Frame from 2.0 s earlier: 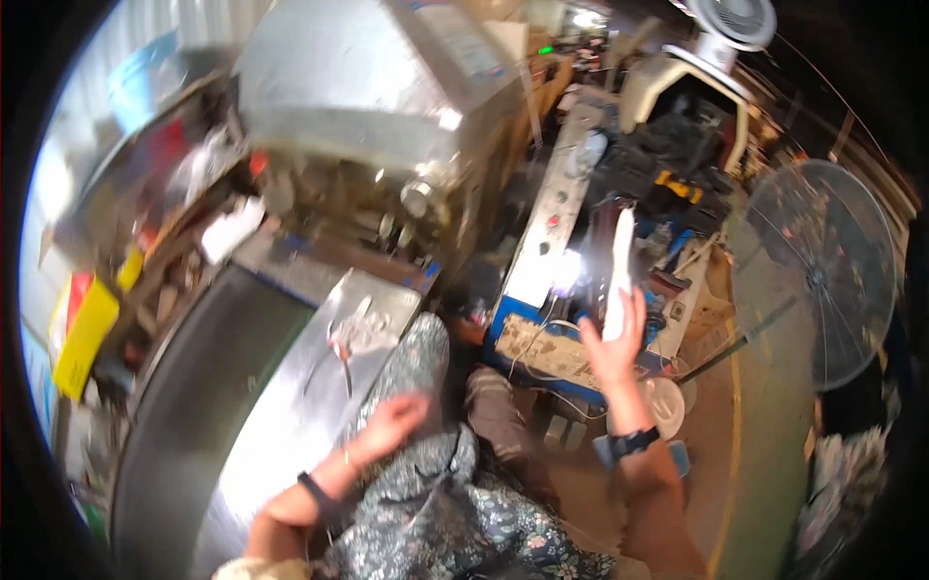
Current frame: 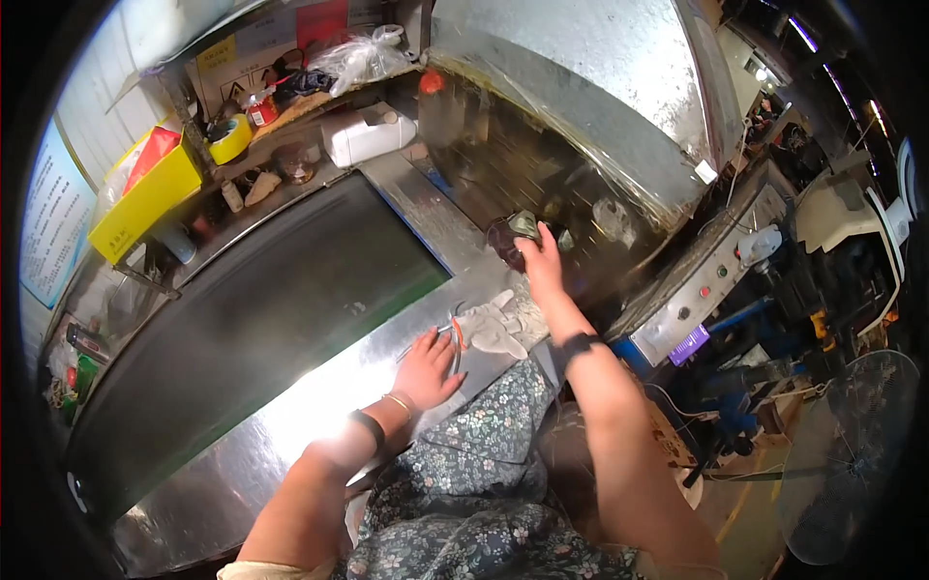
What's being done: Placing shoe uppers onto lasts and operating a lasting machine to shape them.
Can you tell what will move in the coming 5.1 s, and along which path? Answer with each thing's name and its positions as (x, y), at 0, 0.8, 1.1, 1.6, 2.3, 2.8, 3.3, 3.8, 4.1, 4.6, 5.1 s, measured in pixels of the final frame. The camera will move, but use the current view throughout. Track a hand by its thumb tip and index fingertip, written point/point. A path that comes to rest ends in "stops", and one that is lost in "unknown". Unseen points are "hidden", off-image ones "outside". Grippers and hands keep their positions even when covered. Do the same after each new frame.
dark brown shoe upper on a last with white insole: (512, 236) (527, 217) (527, 217) (527, 217) (527, 217) hidden hidden hidden hidden hidden hidden
dark brown shoe upper on a last with white insole: hidden hidden hidden hidden (159, 450) (159, 450) (149, 429) (176, 409) (313, 388) (543, 504) (524, 475)
left hand: (461, 376)/(453, 344) (457, 381)/(449, 352) (498, 475)/(508, 458) (496, 470)/(506, 453) (497, 466)/(508, 442) (392, 420)/(387, 396) (167, 450)/(163, 461) (184, 407)/(193, 407) (298, 425)/(308, 413) (563, 404)/(574, 420) (529, 424)/(525, 392)
right hand: (521, 238)/(533, 222) (518, 442)/(511, 436) (502, 447)/(500, 442) (496, 452)/(493, 454) (544, 435)/(543, 435) (542, 437)/(539, 434) (542, 444)/(536, 440) (540, 434)/(542, 426) (528, 380)/(523, 360) (550, 459)/(565, 433) (526, 462)/(520, 448)

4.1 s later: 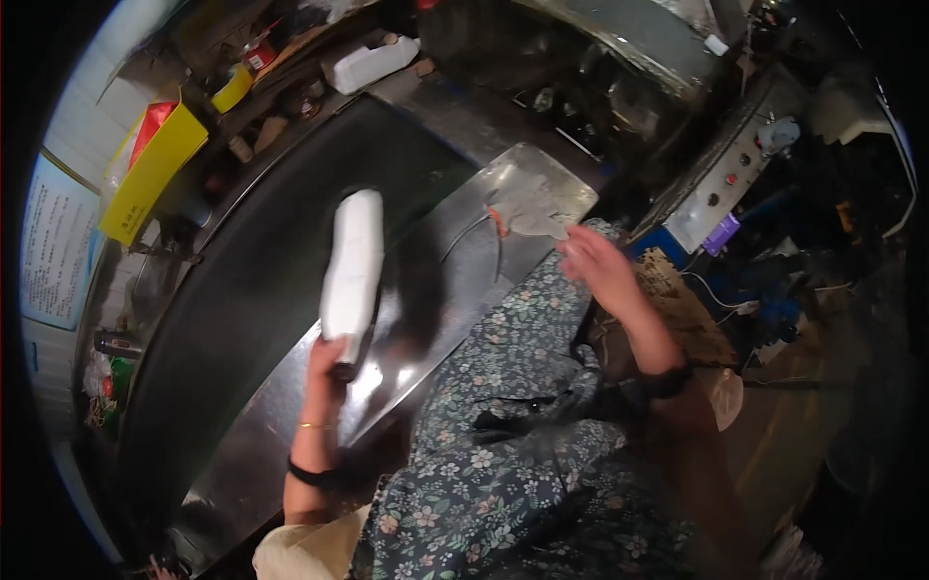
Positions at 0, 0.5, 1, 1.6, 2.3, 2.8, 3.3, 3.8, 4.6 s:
dark brown shoe upper on a last with white insole: (353, 275) (612, 371) (584, 352) (579, 340) (576, 326) (562, 325) (547, 333) (553, 334) (522, 340)
left hand: (339, 338)/(349, 326) (613, 271)/(625, 291) (579, 303)/(570, 271) (573, 306)/(572, 279) (546, 266)/(533, 277) (548, 307)/(528, 281) (543, 234)/(537, 253) (541, 289)/(515, 293) (461, 256)/(490, 266)
right hand: (573, 252)/(565, 235) (609, 329)/(621, 298) (580, 348)/(571, 335) (580, 320)/(568, 330) (575, 305)/(573, 291) (562, 316)/(572, 296) (563, 237)/(562, 246) (561, 294)/(563, 272) (502, 334)/(528, 280)

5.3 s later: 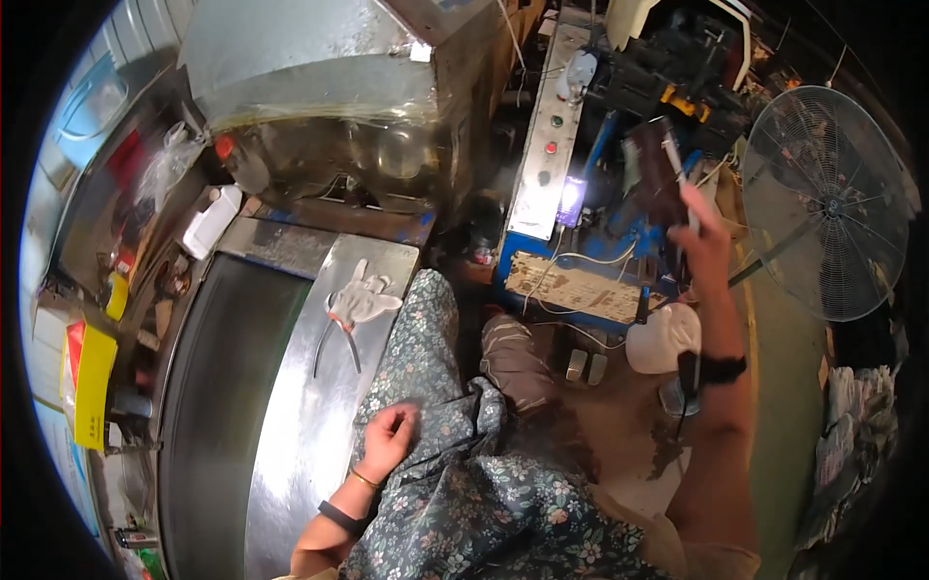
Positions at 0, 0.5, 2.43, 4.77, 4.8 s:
dark brown shoe upper on a last with white insole: (658, 174) (702, 150) (688, 117) (689, 136) (692, 138)
right hand: (676, 233)/(681, 191) (701, 174)/(703, 150) (677, 137)/(684, 116) (682, 161)/(708, 138) (682, 165)/(707, 141)

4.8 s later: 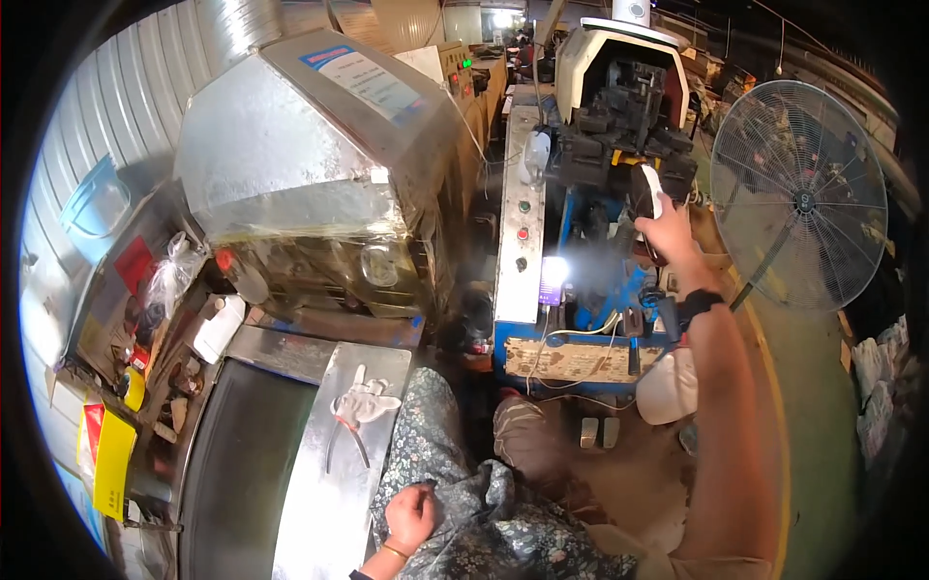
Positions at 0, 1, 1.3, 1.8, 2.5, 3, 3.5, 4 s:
dark brown shoe upper on a last with white insole: (647, 191) (437, 511) (368, 371) (316, 299) stops
dark brown shoe upper on a last with white insole: hidden hidden hidden outside outside outside outside (399, 486)
left hand: (429, 496)/(430, 494) (375, 492)/(372, 469) (337, 482)/(314, 466) (335, 482)/(313, 466) outside outside outside (401, 490)/(398, 459)
right hand: (640, 223)/(661, 191) (438, 471)/(434, 475) (375, 353)/(372, 358) (413, 479)/(405, 476) (511, 446)/(523, 445) (516, 449)/(525, 446) (492, 413)/(499, 414) (421, 408)/(411, 389)

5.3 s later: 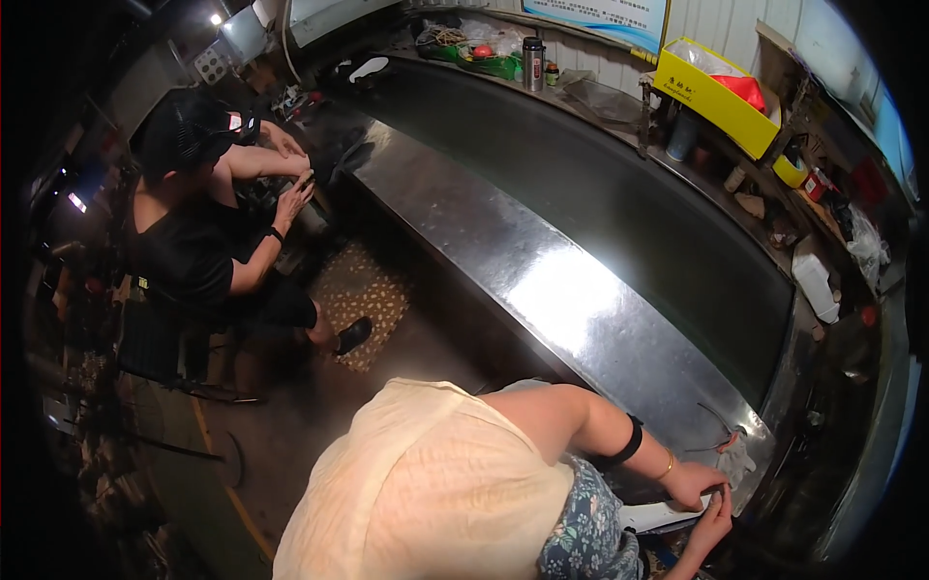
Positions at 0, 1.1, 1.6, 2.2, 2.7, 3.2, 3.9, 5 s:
dark brown shoe upper on a last with white insole: (660, 515) (649, 523) (661, 530) (690, 503) (672, 506) (672, 502) hidden hidden
left hand: (696, 509)/(723, 485) (668, 517)/(686, 502) (681, 518)/(691, 502) (687, 486)/(684, 471) (725, 478)/(707, 500) (716, 473)/(708, 488) (634, 490)/(644, 490) (636, 490)/(644, 489)
right hand: (718, 495)/(724, 484) (647, 531)/(633, 522) (649, 533)/(654, 525) (673, 503)/(684, 512) (708, 528)/(686, 515) (715, 492)/(721, 490) outside unknown

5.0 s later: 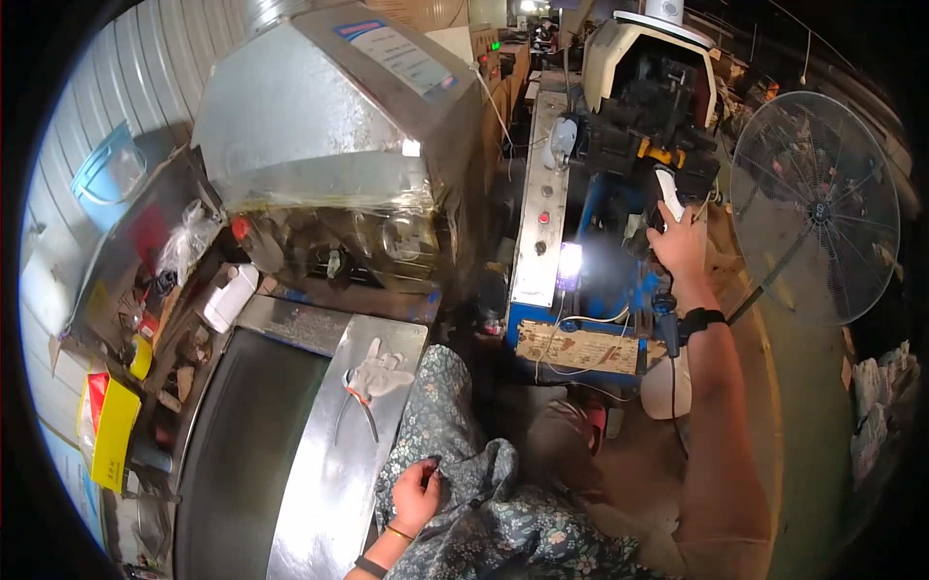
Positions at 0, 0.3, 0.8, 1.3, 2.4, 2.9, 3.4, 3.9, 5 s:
dark brown shoe upper on a last with white insole: (666, 196) (663, 179) (662, 162) (665, 160) (667, 158) (657, 172) (645, 189) (627, 211) (431, 396)
left hand: (435, 475)/(433, 466) (437, 473)/(433, 466) (434, 477)/(431, 469) (437, 478)/(433, 470) (438, 481)/(433, 472) (451, 471)/(448, 459) (454, 467)/(450, 457) (454, 458)/(451, 447) (356, 457)/(342, 446)
right hand: (654, 231)/(664, 200) (651, 211)/(659, 185) (651, 191)/(660, 168) (652, 187)/(660, 163) (661, 175)/(669, 150) (663, 168)/(670, 149) unknown

